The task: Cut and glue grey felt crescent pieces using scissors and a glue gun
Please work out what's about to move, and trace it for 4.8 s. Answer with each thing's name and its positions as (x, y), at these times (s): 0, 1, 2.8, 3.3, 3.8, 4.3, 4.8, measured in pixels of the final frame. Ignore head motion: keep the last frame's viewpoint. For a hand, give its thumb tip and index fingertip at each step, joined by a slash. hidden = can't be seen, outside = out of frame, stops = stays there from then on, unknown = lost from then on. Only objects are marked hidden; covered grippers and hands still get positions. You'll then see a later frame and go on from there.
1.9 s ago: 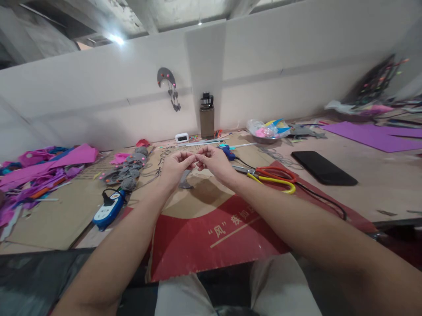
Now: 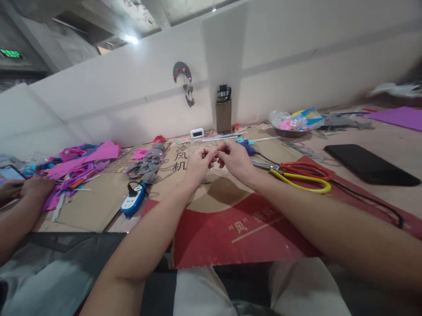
grey felt crescent: (206, 176) (203, 173) (178, 144) (200, 145) (205, 148) (210, 152) (209, 152)
left hand: (218, 149)/(214, 156) (219, 152)/(213, 158) (177, 141)/(179, 141) (206, 151)/(203, 151) (212, 153)/(208, 156) (217, 156)/(213, 159) (217, 156)/(212, 160)

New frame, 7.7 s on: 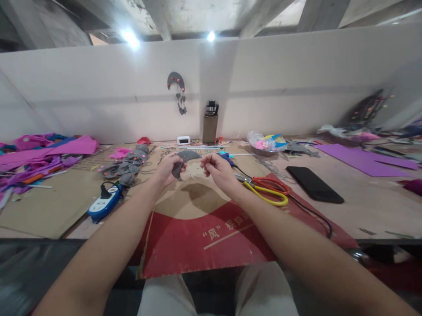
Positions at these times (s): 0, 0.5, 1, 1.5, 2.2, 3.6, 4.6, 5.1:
grey felt crescent: (184, 158) (192, 160) (181, 154) (176, 154) (179, 154) stops
scissors with yellow and red handles: (262, 187) (262, 187) (262, 187) (257, 185) (229, 177) (211, 166) stops
left hand: (184, 161)/(183, 157) (194, 164)/(194, 161) (183, 156)/(179, 155) (173, 156)/(171, 154) (178, 157)/(176, 154) (185, 155)/(180, 150) stops
right hand: (204, 163)/(203, 162) (205, 165)/(202, 164) (241, 174)/(237, 174) (269, 189)/(256, 179) (229, 184)/(223, 168) (213, 168)/(212, 163) stops

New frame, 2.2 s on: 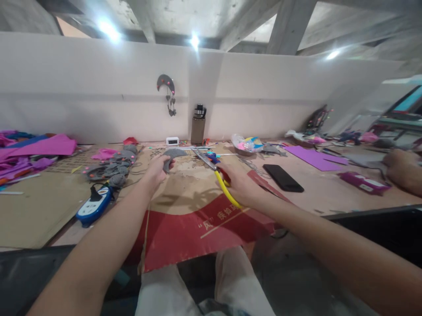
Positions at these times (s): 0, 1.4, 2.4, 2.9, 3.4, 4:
scissors with yellow and red handles: (220, 174) (203, 165) stops
left hand: (171, 157)/(169, 155) (179, 155)/(174, 150) (178, 156)/(172, 149) (178, 156)/(173, 151) (179, 157)/(176, 152) (178, 155)/(174, 148)
right hand: (220, 180)/(214, 166) (204, 167)/(203, 162) (205, 169)/(201, 163) (205, 169)/(201, 164) (203, 171)/(200, 161) (205, 168)/(202, 162)

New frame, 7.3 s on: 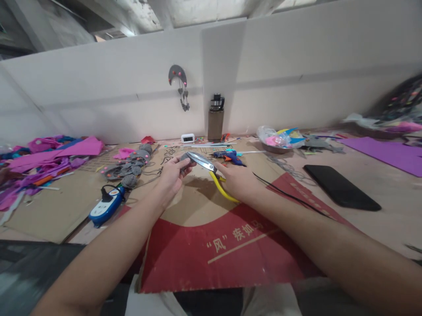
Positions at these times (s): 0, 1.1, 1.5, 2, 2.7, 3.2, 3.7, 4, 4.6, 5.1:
grey felt crescent: (188, 159) (187, 156) (188, 158) (193, 157) (193, 160) (200, 165) (198, 168) (195, 165) (189, 168) (194, 170)

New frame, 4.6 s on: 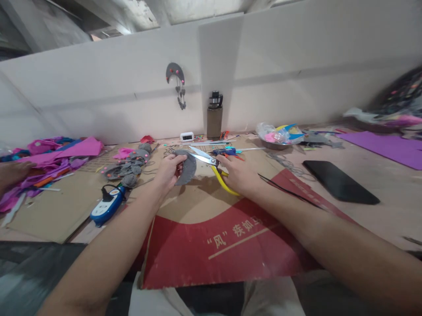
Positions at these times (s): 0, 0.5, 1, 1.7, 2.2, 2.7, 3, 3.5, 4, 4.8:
grey felt crescent: (189, 166) (194, 168) (194, 168) (194, 168) (194, 167) (199, 164) (204, 164) (208, 161) (203, 163) (183, 154)
scissors with yellow and red handles: (218, 166) (216, 163) (217, 164) (216, 165) (219, 163) (223, 152) (223, 155) (228, 156) (221, 157) (214, 170)
right hand: (219, 170)/(216, 158) (220, 167)/(216, 156) (221, 167)/(216, 156) (221, 169)/(216, 160) (223, 168)/(218, 160) (214, 161)/(216, 155) (211, 168)/(214, 158) (213, 165)/(216, 158) (212, 167)/(214, 157) (216, 176)/(214, 163)

